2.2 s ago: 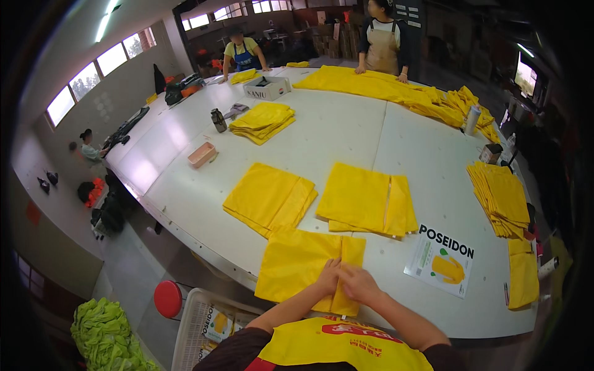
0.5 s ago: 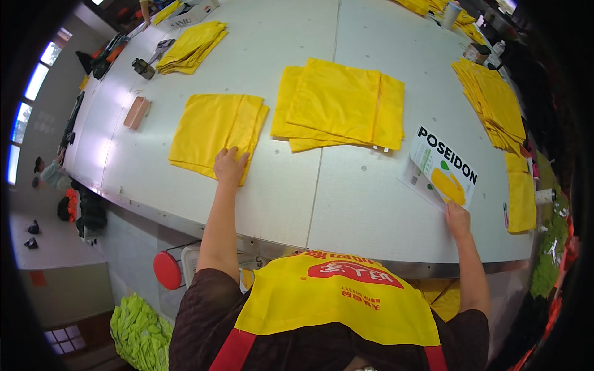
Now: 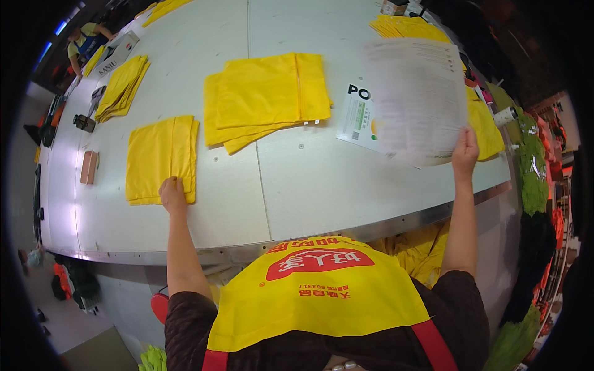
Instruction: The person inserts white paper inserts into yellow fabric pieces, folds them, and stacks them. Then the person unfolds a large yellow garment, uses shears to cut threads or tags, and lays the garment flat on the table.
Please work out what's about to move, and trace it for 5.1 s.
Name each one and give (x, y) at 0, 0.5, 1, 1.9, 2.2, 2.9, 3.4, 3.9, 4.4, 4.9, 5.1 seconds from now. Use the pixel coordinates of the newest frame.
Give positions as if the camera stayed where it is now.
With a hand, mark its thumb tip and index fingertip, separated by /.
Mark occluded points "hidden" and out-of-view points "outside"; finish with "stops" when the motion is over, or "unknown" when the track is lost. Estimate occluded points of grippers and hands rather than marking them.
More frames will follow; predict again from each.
yellow zip pouch: (161, 158) (161, 159) (213, 180) (245, 189) (244, 190) (256, 194) (255, 197) (257, 198) (258, 92) (268, 93) (268, 93)
yellow zip pouch: hidden hidden (159, 173) (159, 173) (159, 173) (159, 173) (159, 173) (159, 173) (156, 169) (172, 166) (217, 221)
POSEIDON paper insert: (418, 100) (353, 201) (381, 182) (342, 165) (326, 192) (291, 198) (293, 184) hidden hidden hidden hidden
POSEIDON paper insert: (362, 116) (362, 116) (362, 116) (362, 116) (362, 116) (362, 116) (362, 116) (362, 116) (362, 116) (362, 116) (391, 116)
left hand: (181, 179)/(175, 179) (190, 174)/(188, 174) (252, 198)/(251, 197) (263, 190)/(262, 193) (269, 195)/(267, 196) (286, 200)/(280, 186) (298, 209)/(284, 184) (270, 213)/(261, 198) (190, 195)/(179, 189) (197, 186)/(194, 192) (256, 214)/(253, 216)
right hand: (460, 129)/(458, 127) (389, 191)/(381, 189) (433, 210)/(415, 194) (394, 152)/(390, 141) (358, 157)/(354, 156) (301, 193)/(284, 183) (322, 180)/(316, 179) (296, 207)/(294, 193) (303, 85)/(308, 78) (398, 159)/(404, 142) (397, 149)/(402, 147)

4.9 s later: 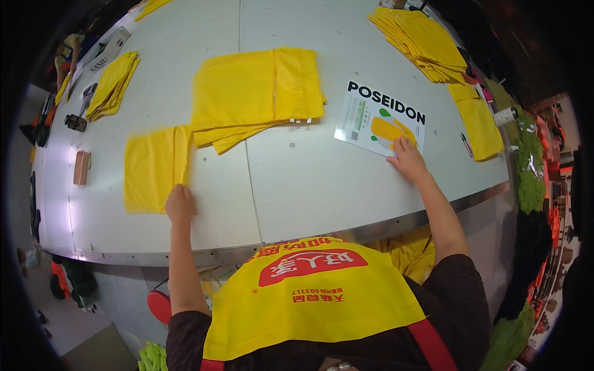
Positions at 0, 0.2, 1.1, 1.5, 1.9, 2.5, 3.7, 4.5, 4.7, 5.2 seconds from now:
yellow zip pouch: (159, 169) (203, 226) (227, 210) (219, 211) (228, 206) (236, 206) (237, 201) (253, 91) (253, 97) (248, 91)
POSEIDON paper insert: (381, 119) (385, 114) (334, 149) (319, 179) (298, 197) (292, 203) hidden hidden hidden hidden
left hand: (185, 188)/(183, 194) (245, 215)/(241, 218) (257, 202)/(251, 199) (235, 195)/(234, 194) (259, 195)/(256, 193) (263, 194)/(260, 192) (266, 204)/(265, 192) (260, 239)/(250, 228) (269, 245)/(262, 233) (213, 210)/(207, 199)
right hand: (392, 158)/(398, 140) (390, 147)/(396, 145) (379, 122)/(375, 116) (342, 141)/(340, 136) (285, 157)/(287, 154) (315, 186)/(310, 185) (297, 181)/(297, 156) (292, 93)/(291, 91) (310, 97)/(313, 75) (270, 122)/(259, 111)

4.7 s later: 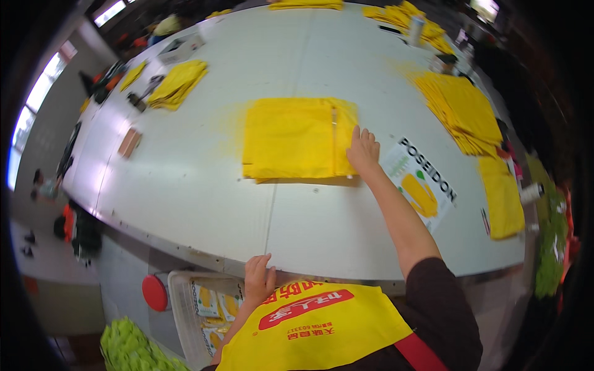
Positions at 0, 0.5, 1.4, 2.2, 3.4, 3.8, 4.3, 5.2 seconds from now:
yellow zip pouch: (300, 137) (298, 130) (306, 135) (306, 135) (306, 135) (306, 135) (248, 192) (249, 167)
thick stack of yellow pouches: (177, 84) (177, 84) (181, 84) (184, 108) (325, 48) (349, 109) (349, 107) (370, 81)
thin stack of yellow pouches: (300, 145) (300, 145) (300, 145) (300, 145) (300, 145) (300, 145) (250, 191) (249, 164)
yellow zip pouch: hidden hidden hidden hidden hidden (351, 97) (347, 96) (369, 73)
left hand: (272, 269)/(269, 256) (235, 222)/(233, 211) (164, 91)/(172, 94) (170, 125)/(178, 123) (310, 49)/(312, 46) (374, 140)/(371, 141) (292, 244)/(299, 235) (306, 140)/(309, 134)
right hand: (350, 151)/(357, 130) (309, 164)/(301, 151) (262, 219)/(258, 208) (254, 205)/(249, 196) (351, 155)/(354, 152) (396, 138)/(408, 137) (345, 131)/(339, 121) (436, 188)/(448, 170)

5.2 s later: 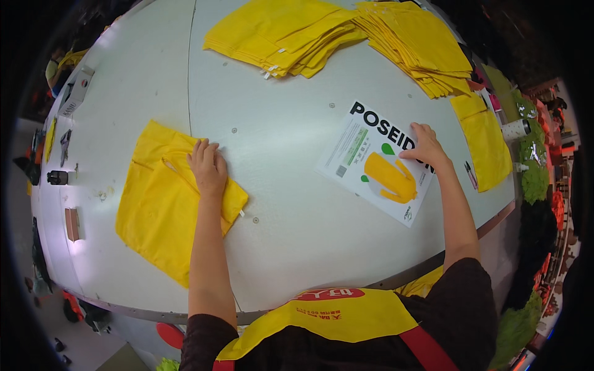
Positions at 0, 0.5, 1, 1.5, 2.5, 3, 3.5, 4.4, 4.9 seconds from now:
yellow zip pouch: (176, 209) (166, 203) stops
stack of POSEIDON paper inserts: (382, 163) (405, 145) (418, 147) (422, 141) stops
yellow zip pouch: (274, 30) (274, 30) (274, 30) (272, 30) (278, 233) (278, 229) (284, 243) (283, 240) (264, 243)
HIMALAYA paper insert: hidden hidden hidden hidden hidden (314, 202) (327, 220) (324, 225) (411, 51)
left hand: (219, 156)/(220, 147) (221, 243)/(213, 231) (210, 228)/(189, 218) (201, 225)/(182, 220) (310, 236)/(312, 230) (319, 216)/(322, 200) (310, 215)/(317, 210) (291, 272)/(267, 246) (260, 281)/(235, 261)
right hand: (403, 154)/(413, 126) (427, 138)/(430, 134) (397, 96)/(401, 90) (290, 53)/(290, 53) (322, 214)/(324, 210) (342, 183)/(340, 181) (340, 202)/(341, 195) (349, 225)/(348, 225) (456, 104)/(455, 94)

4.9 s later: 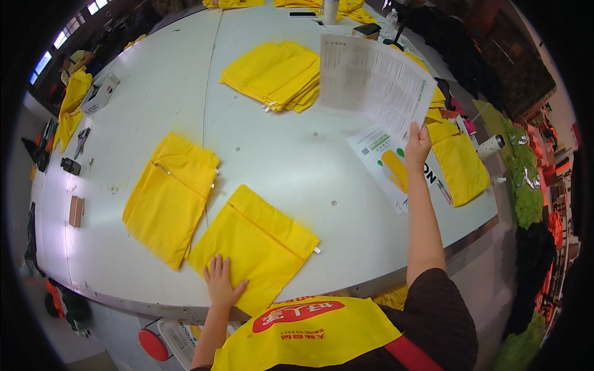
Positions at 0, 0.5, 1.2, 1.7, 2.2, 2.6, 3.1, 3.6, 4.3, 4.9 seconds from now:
yellow zip pouch: (253, 249) (253, 250) (252, 251) (244, 254) (217, 272) stops
HIMALAYA paper insert: (376, 85) (412, 37) (399, 82) stops
yellow zip pouch: (269, 71) (269, 71) (269, 71) (271, 73) (277, 221) (276, 218) (279, 216) (278, 219) (289, 220) (298, 227)
HIMALAYA paper insert: hidden hidden hidden hidden hidden hidden hidden hidden (333, 211) (335, 236)
left hand: (246, 281)/(226, 260) (244, 285)/(224, 265) (246, 288)/(226, 268) (230, 285)/(218, 261) (298, 234)/(290, 230) (315, 222)/(306, 219) (313, 217)/(305, 216) (309, 219)/(305, 221) (320, 234)/(315, 237) (320, 249)/(315, 247)
right hand: (414, 123)/(414, 115) (440, 52)/(439, 48) (294, 99)/(298, 90) (295, 102)/(295, 103) (335, 255)/(337, 254) (334, 253)/(335, 253) (334, 255)/(334, 254) (314, 231)/(312, 227) (330, 212)/(336, 202) (329, 220)/(345, 206)

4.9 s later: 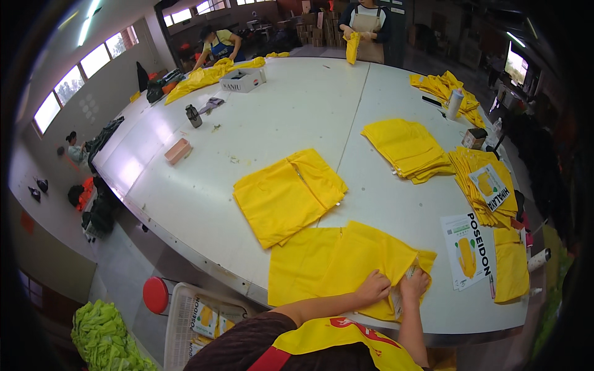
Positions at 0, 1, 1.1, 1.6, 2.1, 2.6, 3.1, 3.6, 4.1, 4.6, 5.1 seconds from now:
yellow zip pouch: (379, 269) (386, 273) (394, 270) (411, 218) (399, 244) (391, 257) (382, 256) (379, 245) (378, 247) stops
HIMALAYA paper insert: (401, 289) (415, 276) (429, 276) (427, 267) (413, 273) (412, 288) (427, 298) (446, 264) (437, 245) (512, 156) (489, 189)
left hand: (390, 290)/(386, 288) (359, 267)/(357, 241) (354, 267)/(350, 241) (384, 271)/(386, 272) (380, 294)/(383, 284) (351, 238)/(363, 238) (348, 232)/(350, 230) (332, 241)/(331, 235) (331, 247)/(328, 242) (329, 251)/(328, 249) (327, 250)/(326, 250)
right hand: (404, 274)/(419, 269) (420, 271)/(422, 268) (433, 268)/(434, 267) (441, 260)/(441, 256) (408, 268)/(411, 263) (417, 275)/(417, 269) (445, 303)/(443, 292) (446, 287)/(441, 273) (452, 275)/(446, 269) (520, 175)/(524, 164) (477, 219)/(483, 213)

